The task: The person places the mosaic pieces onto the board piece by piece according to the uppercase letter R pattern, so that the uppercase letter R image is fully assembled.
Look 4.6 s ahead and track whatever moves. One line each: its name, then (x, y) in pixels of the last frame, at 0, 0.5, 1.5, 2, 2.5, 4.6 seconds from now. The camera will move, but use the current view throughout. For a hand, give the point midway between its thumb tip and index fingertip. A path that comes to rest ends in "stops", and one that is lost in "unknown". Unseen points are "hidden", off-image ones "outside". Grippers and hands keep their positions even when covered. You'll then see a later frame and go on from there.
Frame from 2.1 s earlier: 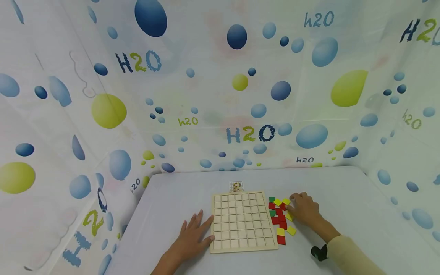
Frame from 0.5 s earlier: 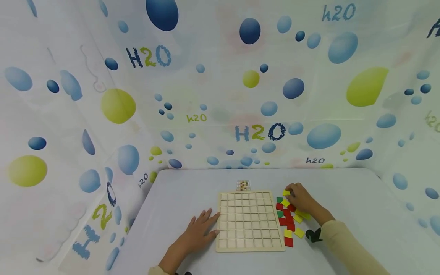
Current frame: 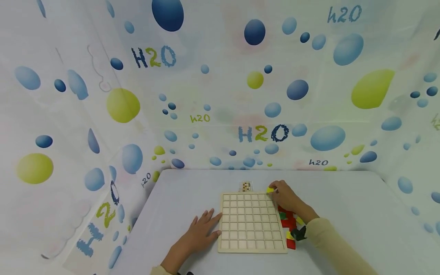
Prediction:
yellow square tile: (270, 190) (245, 200) (241, 203) stops
red square tile: (294, 210) (294, 210) (294, 210) (295, 207) (296, 203) (255, 197)
right hand: (264, 191) (238, 201) (241, 204) (280, 203) (291, 207) (248, 197)

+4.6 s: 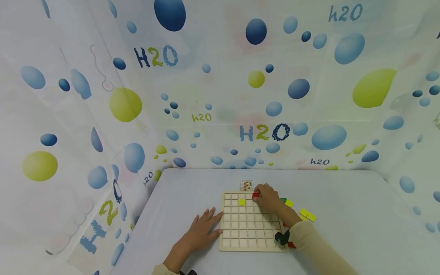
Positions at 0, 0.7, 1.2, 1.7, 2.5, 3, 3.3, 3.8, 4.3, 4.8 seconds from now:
red square tile: (256, 196) (250, 201) stops
yellow square tile: (289, 203) (289, 203) (289, 203) (290, 203) (293, 202) (295, 201) (287, 195) (262, 199) (257, 201) (257, 202)
right hand: (249, 196) (243, 203) (254, 201) (285, 202) (286, 204) (288, 203) (280, 197) (255, 200) (250, 201) (255, 203)

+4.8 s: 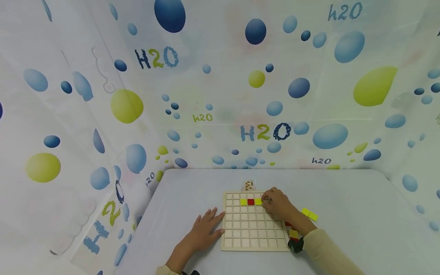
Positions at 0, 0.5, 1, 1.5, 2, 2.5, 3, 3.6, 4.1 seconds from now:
green quarter-circle tile: (286, 199) (286, 199) (288, 197) (288, 198) (272, 197) (266, 201) stops
right hand: (257, 202) (281, 199) (281, 198) (279, 200) (262, 201) (258, 203) (262, 200) (286, 210) (280, 204)

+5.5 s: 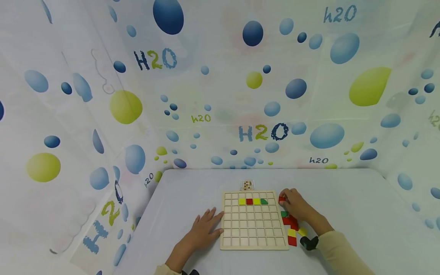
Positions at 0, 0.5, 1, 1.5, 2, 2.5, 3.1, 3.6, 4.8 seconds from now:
red square tile: (282, 199) (260, 201) (244, 206) stops
red square tile: (292, 212) (292, 212) (292, 212) (292, 212) (292, 212) (292, 209) (292, 206) (292, 203) (266, 206)
right hand: (274, 201) (253, 202) (237, 208) (235, 209) (238, 211) (276, 203) (284, 205) (284, 206) (259, 208)

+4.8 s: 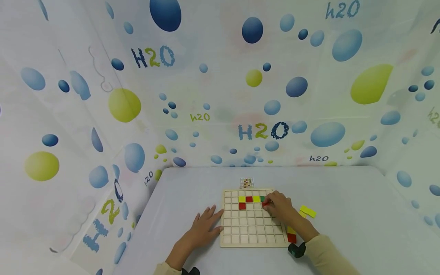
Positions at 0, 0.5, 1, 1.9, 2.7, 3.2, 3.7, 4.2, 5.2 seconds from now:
yellow square tile: (304, 209) (304, 209) (301, 206) (297, 201) (289, 199) (265, 199) (244, 211) stops
right hand: (258, 206) (259, 208) (289, 206) (292, 204) (281, 202) (257, 201) (237, 214) (237, 216) (285, 213)

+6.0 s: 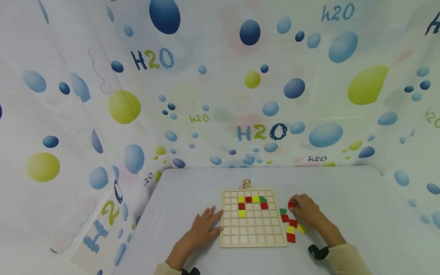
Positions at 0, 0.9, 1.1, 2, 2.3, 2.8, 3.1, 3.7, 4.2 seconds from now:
red square tile: (292, 205) (273, 198) (263, 200) (251, 213) stops
yellow square tile: (301, 214) (301, 214) (301, 214) (301, 214) (301, 214) (300, 213) (299, 212) (292, 203) (284, 200)
right hand: (285, 207) (265, 200) (255, 202) (242, 217) (245, 216) (281, 211) (292, 214) (285, 205) (276, 201)

